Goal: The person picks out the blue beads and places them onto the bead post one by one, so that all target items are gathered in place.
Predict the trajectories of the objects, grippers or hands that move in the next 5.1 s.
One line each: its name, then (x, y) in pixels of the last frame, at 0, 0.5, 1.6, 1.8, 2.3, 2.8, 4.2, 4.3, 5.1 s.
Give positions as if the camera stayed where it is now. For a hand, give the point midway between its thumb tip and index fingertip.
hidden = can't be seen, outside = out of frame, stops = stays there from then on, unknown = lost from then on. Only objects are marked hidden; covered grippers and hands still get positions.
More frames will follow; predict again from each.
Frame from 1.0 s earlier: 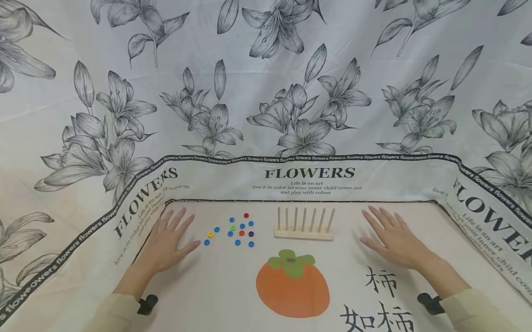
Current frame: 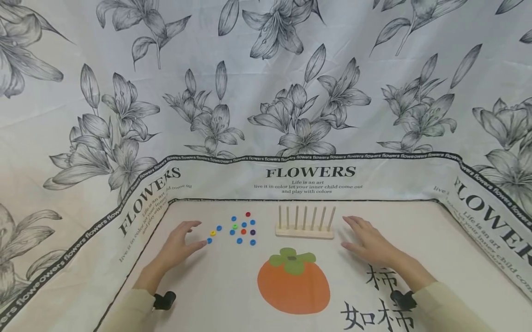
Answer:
blue bead: (209, 241) (209, 241) (209, 241) (209, 240) (210, 241) (210, 241) (215, 238) (218, 238) (233, 234)
left hand: (213, 230) (214, 232) (217, 240) (219, 241) (219, 241) (220, 242) (225, 239) (226, 238) (244, 234)
right hand: (350, 228) (342, 227) (336, 231) stops

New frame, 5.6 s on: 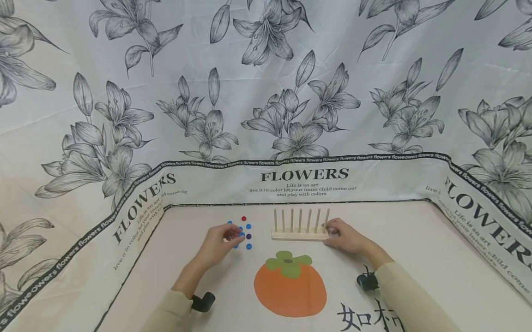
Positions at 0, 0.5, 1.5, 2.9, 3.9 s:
blue bead: (242, 234) (255, 233) (279, 230) (314, 219) (328, 211)
left hand: (252, 236) (265, 234) (290, 231) (324, 219) (338, 209)

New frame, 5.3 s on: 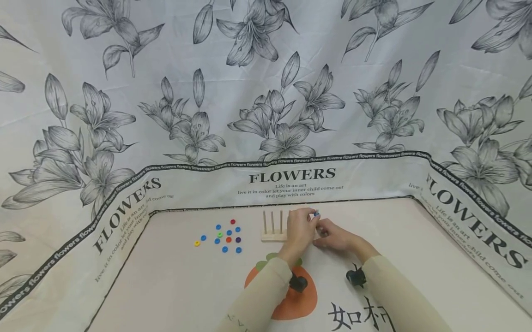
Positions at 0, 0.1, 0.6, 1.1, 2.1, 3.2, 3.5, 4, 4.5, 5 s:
blue bead: (317, 214) (317, 214) (314, 223) (313, 226) (313, 232) stops
left hand: (326, 212) (325, 213) (325, 221) (323, 223) (288, 228) (226, 229) (215, 231) (212, 235) stops

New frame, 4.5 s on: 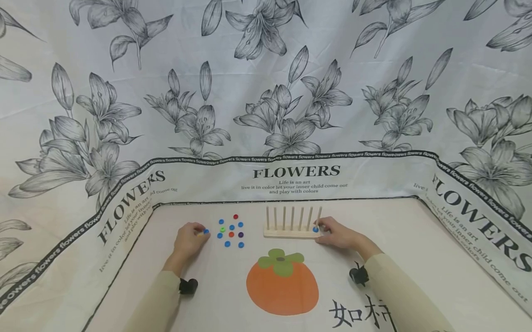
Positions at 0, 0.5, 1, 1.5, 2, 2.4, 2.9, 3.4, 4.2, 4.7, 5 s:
blue bead: (206, 231) (206, 231) (202, 227) (210, 222) (224, 224) (239, 224) (246, 226) (248, 228) (269, 226) (275, 225) (281, 225)
left hand: (215, 232) (214, 232) (211, 225) (220, 221) (235, 224) (248, 224) (256, 227) (258, 229) (279, 226) (284, 226) (291, 225)

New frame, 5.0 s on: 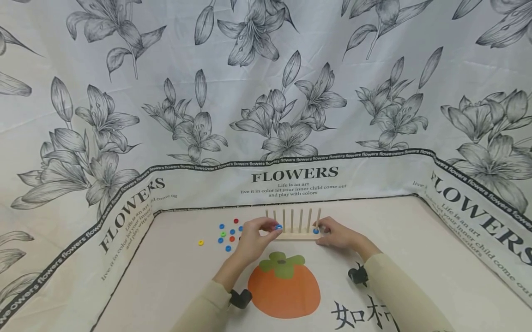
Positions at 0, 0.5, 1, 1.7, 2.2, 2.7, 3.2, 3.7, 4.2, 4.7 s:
blue bead: (279, 227) (286, 225) (299, 225) (312, 219) (321, 210) (319, 208) (320, 208) (320, 209) (320, 211) (319, 216)
left hand: (290, 227) (297, 226) (309, 225) (323, 219) (330, 209) (329, 207) (329, 206) (328, 207) (329, 209) (328, 215)

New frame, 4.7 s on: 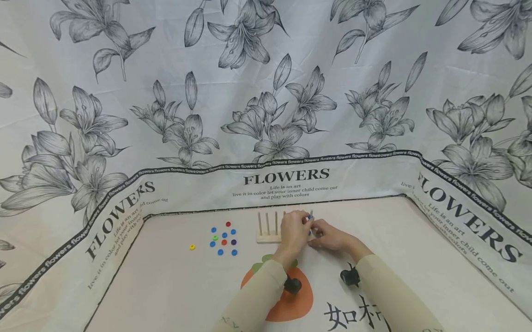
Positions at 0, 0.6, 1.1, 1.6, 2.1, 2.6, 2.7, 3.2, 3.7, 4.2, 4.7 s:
blue bead: (311, 218) (309, 224) (309, 227) stops
left hand: (320, 217) (319, 224) (315, 229) (308, 233) (289, 234) (267, 235) (261, 234) (236, 233) (222, 237) (221, 242) (222, 242)

